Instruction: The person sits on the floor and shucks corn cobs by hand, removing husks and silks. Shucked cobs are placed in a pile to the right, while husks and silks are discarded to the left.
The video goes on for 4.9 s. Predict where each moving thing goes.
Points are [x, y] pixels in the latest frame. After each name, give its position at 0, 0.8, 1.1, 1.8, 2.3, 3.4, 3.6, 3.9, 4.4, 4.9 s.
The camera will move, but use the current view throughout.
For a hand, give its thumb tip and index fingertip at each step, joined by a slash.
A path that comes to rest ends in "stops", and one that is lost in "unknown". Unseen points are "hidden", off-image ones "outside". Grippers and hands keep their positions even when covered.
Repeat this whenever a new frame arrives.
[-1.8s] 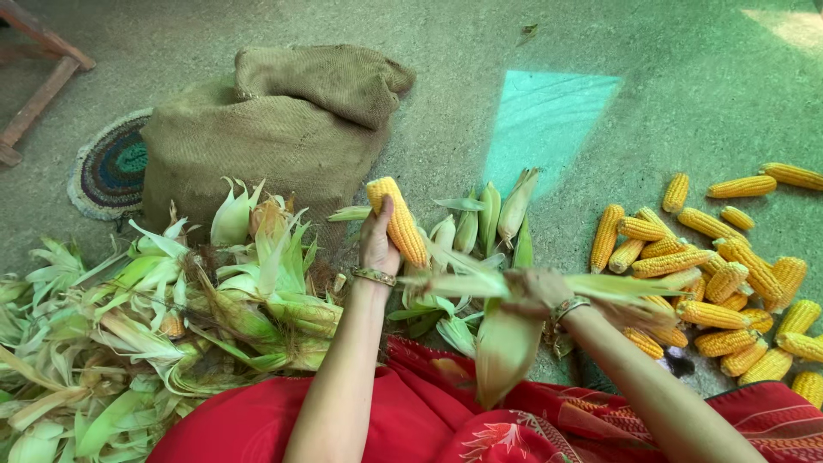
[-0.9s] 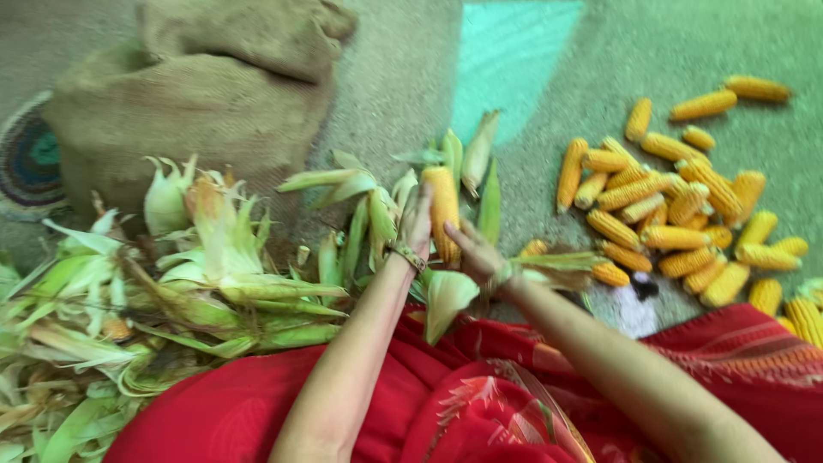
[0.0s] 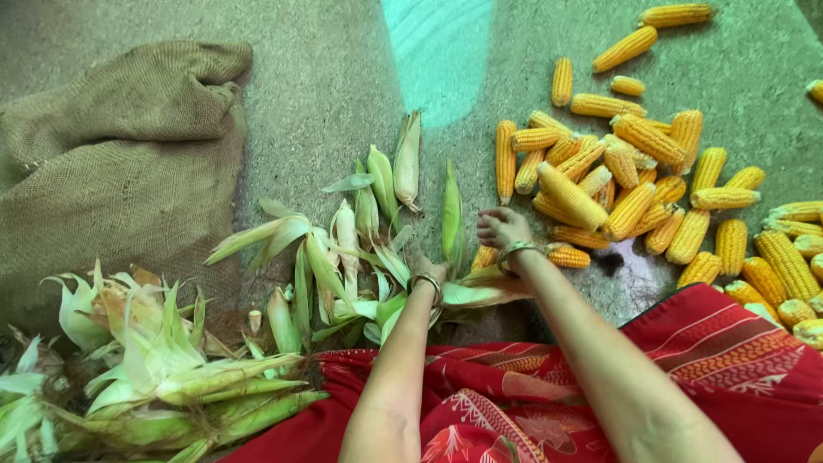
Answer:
yellow corn cob: [572, 195] [609, 244] stops
long ear of corn: [451, 219] [445, 255] [419, 291] [424, 322] [445, 316] [428, 319] [429, 320] [431, 317] [417, 327] [425, 304]
left hand: [453, 263]/[420, 251] [443, 284]/[429, 258] [435, 264]/[429, 244] [441, 269]/[438, 258] [454, 271]/[453, 262] [436, 267]/[434, 254] [432, 270]/[433, 252] [430, 265]/[435, 255] [401, 257]/[406, 252] [415, 259]/[418, 252]
right hand: [484, 217]/[482, 214] [453, 227]/[452, 212] [444, 243]/[441, 227] [442, 271]/[438, 257] [453, 260]/[463, 255] [442, 271]/[441, 253] [448, 265]/[448, 243] [440, 264]/[443, 254] [413, 281]/[415, 278] [458, 228]/[442, 245]

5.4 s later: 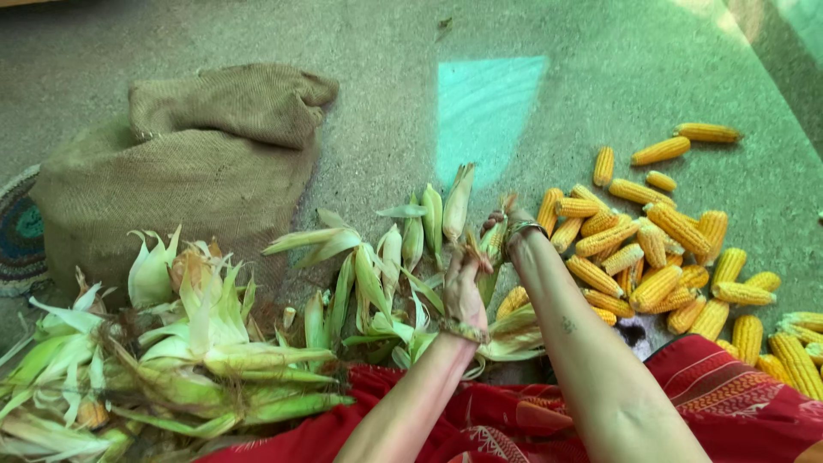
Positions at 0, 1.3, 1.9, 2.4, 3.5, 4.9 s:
long ear of corn: [489, 257] [459, 233] [467, 280] [483, 262] [427, 284] [407, 274]
left hand: [474, 252]/[482, 254] [437, 233]/[439, 270] [460, 252]/[451, 274] [481, 238]/[431, 238] [412, 309]/[417, 274] [385, 273]/[403, 307]
right hand: [517, 194]/[502, 214] [488, 190]/[467, 203] [474, 235]/[472, 249] [519, 223]/[512, 227] [431, 270]/[448, 243] [433, 264]/[422, 250]

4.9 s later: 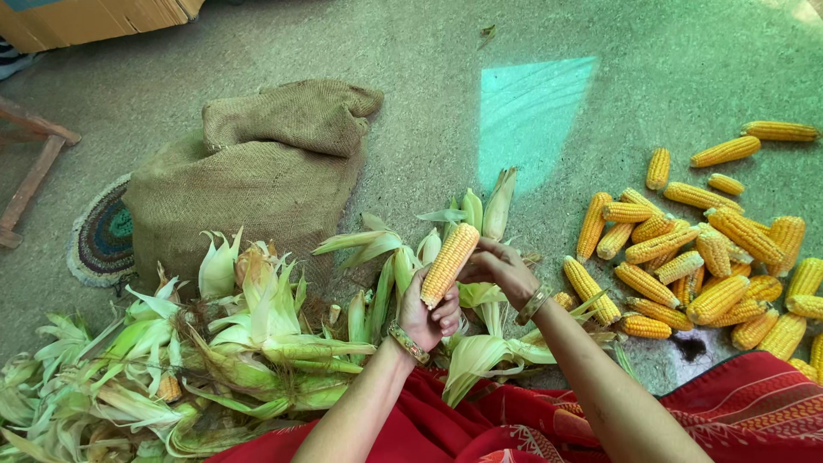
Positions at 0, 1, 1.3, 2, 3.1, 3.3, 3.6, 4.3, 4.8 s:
long ear of corn: [449, 264] [628, 243] [609, 273] stops
pale ear of corn: [428, 250] [428, 250] [428, 250] [418, 256] [458, 256] [479, 288] [485, 306] [477, 289] [502, 304]
bunch of green corn husks: [473, 360] [468, 330] [432, 316] [345, 322] stops
left hand: [427, 263]/[444, 296] [500, 339]/[511, 331] [415, 339]/[423, 339] [360, 321]/[360, 329] [445, 227]/[457, 237] [471, 241]/[473, 226] [489, 268]/[491, 258] [464, 256]/[469, 251] [491, 262]/[499, 258]
right hand: [475, 255]/[464, 242] [618, 225]/[598, 232] [575, 226]/[570, 222] [540, 244]/[537, 242] [471, 272]/[469, 252] [478, 286]/[470, 266] [499, 271]/[500, 261] [474, 308]/[477, 307] [506, 272]/[506, 265]

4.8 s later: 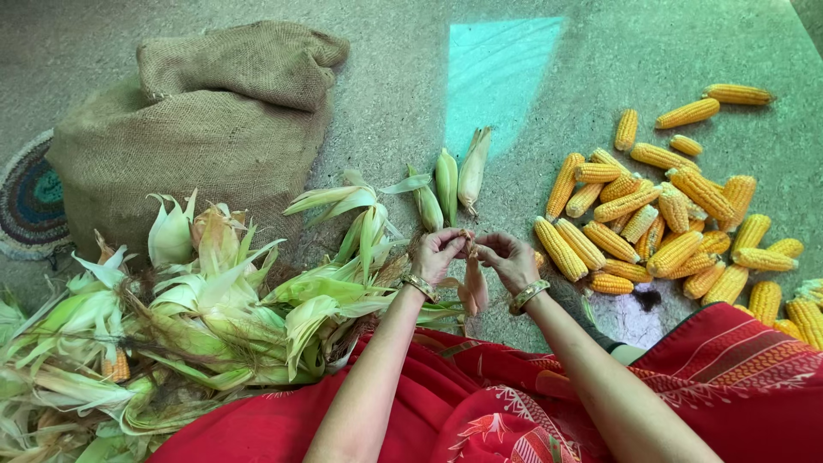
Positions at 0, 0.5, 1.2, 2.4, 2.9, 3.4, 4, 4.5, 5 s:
pale ear of corn: [473, 280] [478, 281] [479, 279] [523, 219] [489, 247] [476, 246] [380, 223] [462, 247] [437, 245]
pale pinkish corn husk: hidden hidden hidden [445, 255] [392, 292] [376, 276] [450, 249] [457, 299] [429, 330]
left hand: [463, 238]/[471, 234] [479, 251]/[475, 244] [464, 238]/[463, 241] [393, 247]/[403, 255] [467, 225]/[461, 261] [455, 208]/[464, 235] [310, 179]/[333, 188] [448, 197]/[456, 213] [429, 201]/[441, 222]
right hand: [478, 248]/[478, 241] [484, 257]/[485, 246] [468, 263]/[487, 241] [605, 168]/[585, 184] [546, 189]/[525, 205] [509, 199]/[489, 224] [491, 239]/[491, 262] [442, 281]/[445, 249] [454, 293]/[460, 293]

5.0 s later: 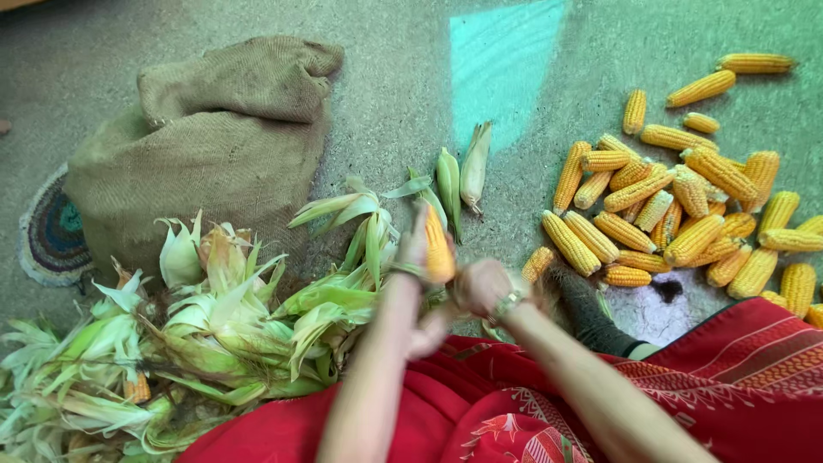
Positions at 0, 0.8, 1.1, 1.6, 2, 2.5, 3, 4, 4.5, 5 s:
pale ear of corn: [436, 244] [502, 192] [638, 201] [664, 223] stops
small ear of corn: [427, 195] [427, 195] [427, 195] [426, 205] [491, 227] [473, 267] [475, 268] [520, 225] [532, 208] [474, 238]
pale pinkish corn husk: [435, 328] [469, 290] stops
pale green corn husk: hidden hidden hidden hidden hidden hidden hidden hidden [475, 238] [417, 282]
left hand: [421, 202]/[437, 222] [527, 160]/[506, 159] [581, 177]/[582, 173] [445, 227]/[424, 222] [484, 275]/[475, 244] [473, 242]/[471, 234] [471, 241]/[474, 234] [494, 235]/[500, 237] [434, 250]/[443, 255] [482, 268]/[452, 237]
right hand: [455, 291]/[462, 290] [544, 172]/[548, 167] [601, 167]/[618, 151] [497, 206]/[489, 199] [488, 207]/[494, 190] [480, 253]/[486, 232] [480, 244]/[483, 236] [549, 195]/[535, 203] [595, 168]/[579, 171] [512, 199]/[510, 191]

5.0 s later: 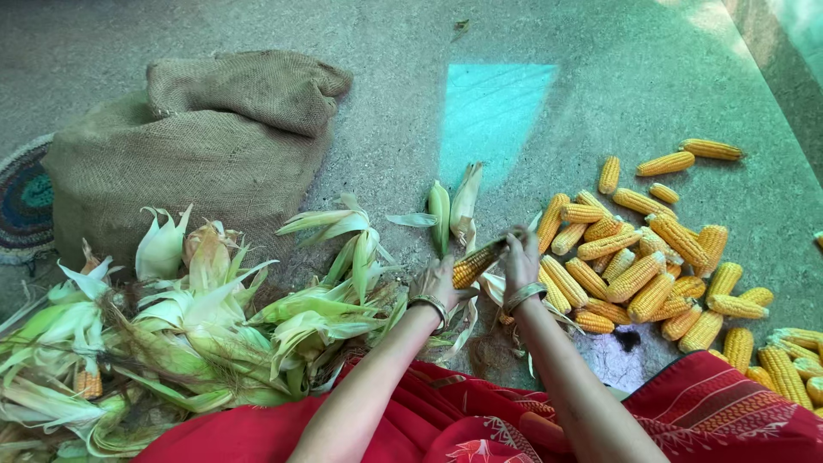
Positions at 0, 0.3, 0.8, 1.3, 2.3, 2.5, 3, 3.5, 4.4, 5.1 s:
small ear of corn: [473, 266] [478, 280] [469, 263] [401, 247] [424, 263] [415, 245] [624, 254] [596, 258] stops
green ear of corn: [440, 213] [440, 213] [440, 213] [440, 213] [440, 213] [440, 213] [440, 213] [440, 209] [473, 299] [468, 309]
pale green corn husk: [411, 302] [385, 319] [368, 249] [452, 279] [448, 340] [476, 356] stops
left hand: [476, 296]/[450, 262] [479, 295]/[466, 270] [505, 267]/[481, 244] [358, 213]/[386, 223] [433, 223]/[425, 238] [422, 206]/[420, 216] [614, 241]/[616, 232] [453, 241]/[428, 233] [470, 258]/[476, 255] [473, 279]/[475, 270]
right hand: [513, 234]/[511, 226] [475, 247]/[491, 283] [504, 230]/[469, 250] [463, 272]/[468, 295] [439, 327]/[427, 301] [435, 293]/[424, 266] [652, 245]/[647, 243] [492, 240]/[483, 236] [465, 293]/[462, 279] [479, 281]/[481, 276]

